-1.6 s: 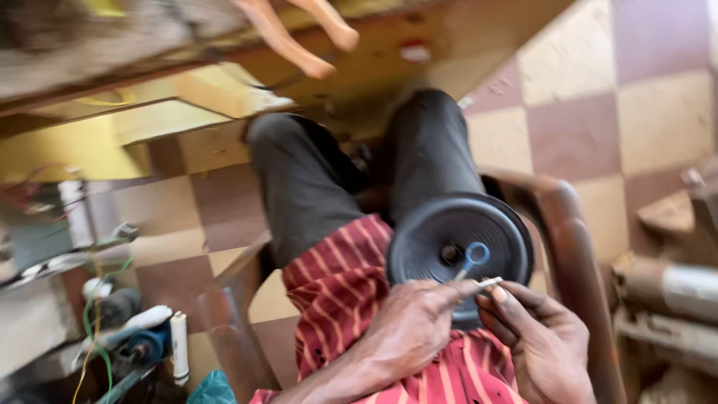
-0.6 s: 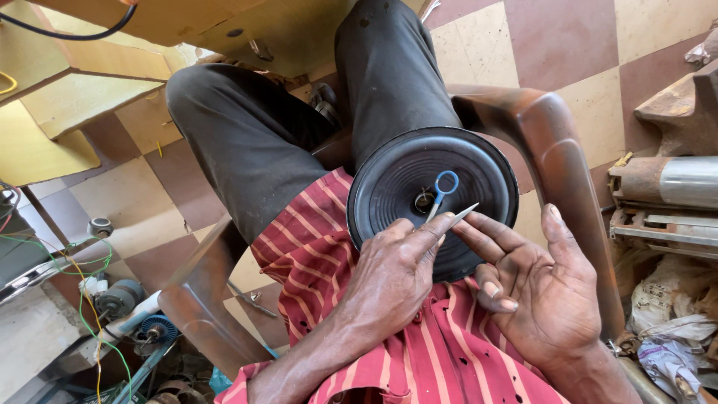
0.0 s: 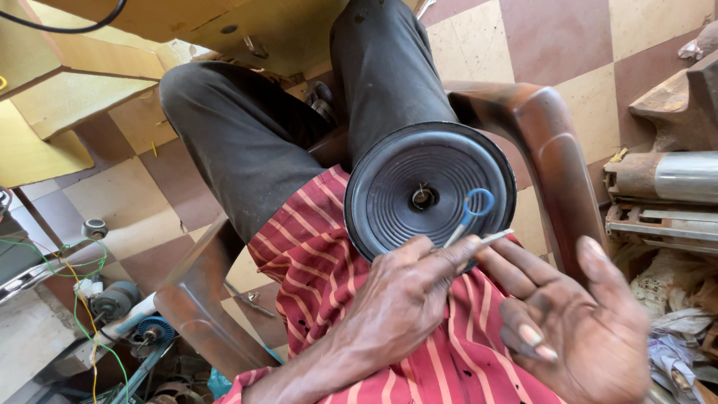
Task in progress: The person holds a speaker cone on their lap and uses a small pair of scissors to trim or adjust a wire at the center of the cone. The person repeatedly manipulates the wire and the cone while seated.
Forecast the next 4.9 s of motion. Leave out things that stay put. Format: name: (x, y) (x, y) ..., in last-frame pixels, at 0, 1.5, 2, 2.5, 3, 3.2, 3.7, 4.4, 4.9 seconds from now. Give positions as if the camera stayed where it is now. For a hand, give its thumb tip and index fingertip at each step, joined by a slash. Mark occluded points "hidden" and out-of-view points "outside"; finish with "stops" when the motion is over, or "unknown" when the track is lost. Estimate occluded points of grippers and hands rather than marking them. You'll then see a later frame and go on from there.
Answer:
blue-handled scissors: (455, 242) (416, 204) (438, 217) (345, 187) (343, 163) (395, 118) (426, 105) (384, 169) (430, 202)
black round speaker cone: (429, 199) (429, 199) (429, 199) (429, 199) (434, 199) (439, 205) (444, 200) (449, 195) (449, 195)
left hand: (448, 271)/(477, 232) (422, 233)/(438, 196) (435, 248)/(456, 210) (366, 218)/(367, 182) (361, 177)/(355, 146) (407, 143)/(406, 110) (435, 130)/(436, 98) (396, 192)/(396, 160) (437, 231)/(439, 195)
right hand: (595, 239)/(491, 244) (561, 225)/(481, 231) (554, 213)/(468, 221) (563, 229)/(542, 191) (512, 229)/(505, 218) (490, 267)/(483, 264) (507, 264)/(524, 250) (461, 220)/(463, 204) (492, 216)/(503, 200)

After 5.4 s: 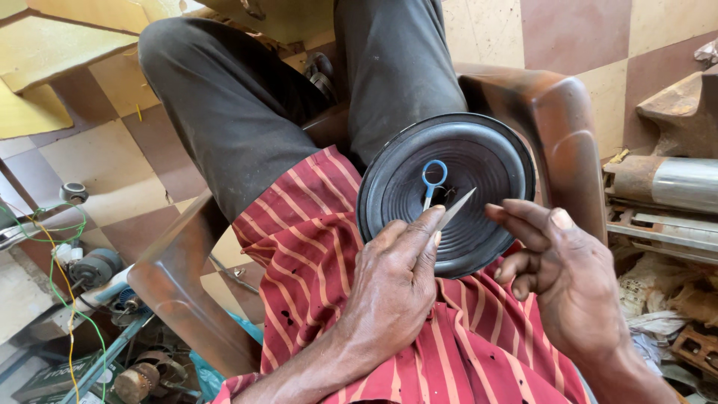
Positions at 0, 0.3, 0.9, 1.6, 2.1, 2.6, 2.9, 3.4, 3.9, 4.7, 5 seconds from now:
blue-handled scissors: (430, 215) (438, 216) (455, 219) (445, 208) (449, 217) (475, 229) (437, 213) (457, 222) (409, 178) (360, 222) (365, 267)
left hand: (438, 242)/(441, 204) (446, 240)/(450, 204) (461, 240)/(468, 208) (455, 249)/(470, 206) (456, 238)/(464, 208) (474, 258)/(485, 217) (446, 234)/(454, 200) (463, 243)/(474, 212) (420, 209)/(431, 167) (371, 236)/(370, 201) (367, 270)/(376, 253)
right hand: (560, 215)/(511, 204) (550, 206)/(479, 204) (578, 213)/(484, 217) (664, 260)/(546, 240) (573, 221)/(483, 221) (640, 247)/(520, 239) (592, 230)/(505, 225) (582, 224)/(485, 229) (609, 263)/(554, 229) (523, 147)/(519, 120) (462, 98)/(431, 115)

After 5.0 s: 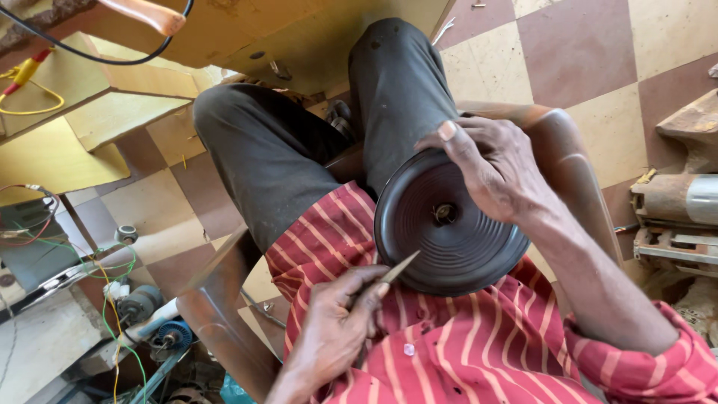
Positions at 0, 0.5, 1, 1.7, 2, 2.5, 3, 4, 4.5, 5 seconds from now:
blue-handled scissors: (379, 283) (360, 220) (407, 215) (426, 219) (428, 221) (448, 241) (418, 230) (406, 242) (421, 248) (427, 250)
left hand: (381, 285)/(389, 270) (370, 238)/(373, 218) (419, 231)/(419, 208) (433, 241)/(437, 214) (436, 241)/(440, 214) (452, 264)/(458, 242) (428, 246)/(430, 226) (417, 259)/(419, 229) (435, 262)/(439, 234) (437, 271)/(443, 241)
right hand: (445, 128)/(427, 144) (467, 131)/(440, 123) (524, 223)/(472, 212) (524, 221)/(463, 218) (529, 226)/(468, 219) (577, 259)/(494, 244) (535, 240)/(473, 226) (537, 234)/(477, 224) (542, 233)/(469, 233) (555, 248)/(469, 245)

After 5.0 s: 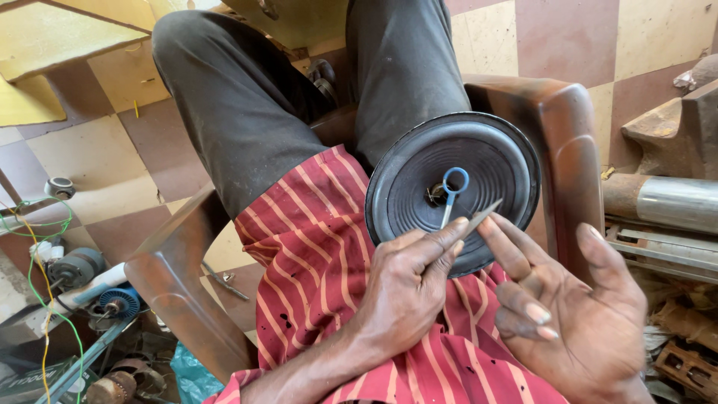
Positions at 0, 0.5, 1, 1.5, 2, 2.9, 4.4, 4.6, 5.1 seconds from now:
blue-handled scissors: (448, 224) (422, 222) (447, 214) (418, 201) (451, 204) (450, 197) (427, 191) (443, 195) (468, 211)
left hand: (457, 248)/(467, 215) (436, 241)/(441, 208) (457, 236)/(467, 204) (436, 225)/(442, 190) (462, 226)/(473, 193) (460, 220)/(474, 184) (440, 216)/(451, 178) (449, 219)/(462, 182) (473, 237)/(488, 200)
right hand: (595, 231)/(492, 222) (578, 224)/(496, 216) (578, 218)/(486, 207) (599, 227)/(516, 213) (576, 215)/(484, 204) (570, 216)/(483, 202) (587, 229)/(514, 206) (564, 216)/(488, 200) (589, 225)/(500, 210)

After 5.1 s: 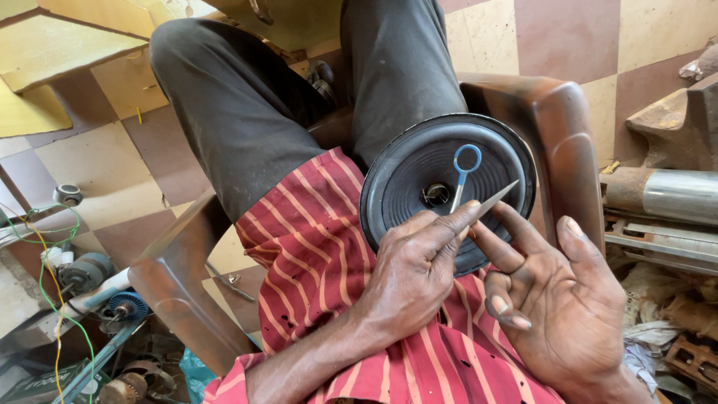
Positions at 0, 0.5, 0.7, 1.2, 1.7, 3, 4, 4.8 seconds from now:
blue-handled scissors: (458, 210) (381, 195) (368, 193) (363, 194) (377, 202) (340, 255) (358, 215) (424, 204)
left hand: (463, 236)/(477, 198) (395, 222)/(404, 183) (381, 219)/(387, 180) (374, 212)/(378, 176) (371, 209)/(387, 182) (304, 265)/(348, 235) (366, 236)/(362, 206) (425, 230)/(436, 195)
right hand: (578, 221)/(491, 208) (510, 225)/(491, 208) (467, 217)/(471, 193) (480, 223)/(483, 195) (491, 222)/(491, 192) (401, 212)/(397, 190) (459, 201)/(449, 173) (546, 202)/(475, 201)

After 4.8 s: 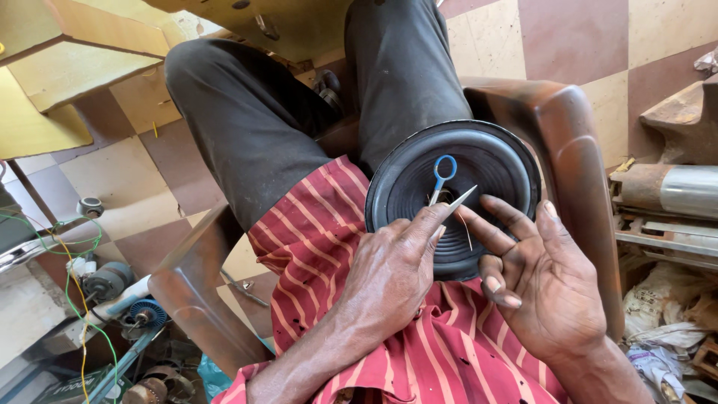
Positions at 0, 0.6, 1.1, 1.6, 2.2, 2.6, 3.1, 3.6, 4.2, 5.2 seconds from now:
blue-handled scissors: (435, 211) (454, 227) (446, 207) (458, 207) (443, 203) (456, 197) (490, 231) (346, 202) (357, 204) (402, 212)
left hand: (438, 236)/(447, 202) (460, 254)/(478, 222) (449, 227)/(464, 198) (458, 231)/(475, 199) (445, 224)/(458, 191) (450, 226)/(468, 186) (468, 261)/(500, 222) (351, 213)/(355, 185) (365, 217)/(368, 192) (406, 234)/(414, 199)
right hand: (557, 206)/(486, 206) (585, 224)/(505, 229) (558, 208)/(484, 210) (560, 209)/(479, 215) (573, 218)/(498, 221) (560, 199)/(473, 206) (621, 245)/(521, 242) (504, 243)/(515, 215) (445, 243)/(463, 212) (466, 232)/(488, 194)

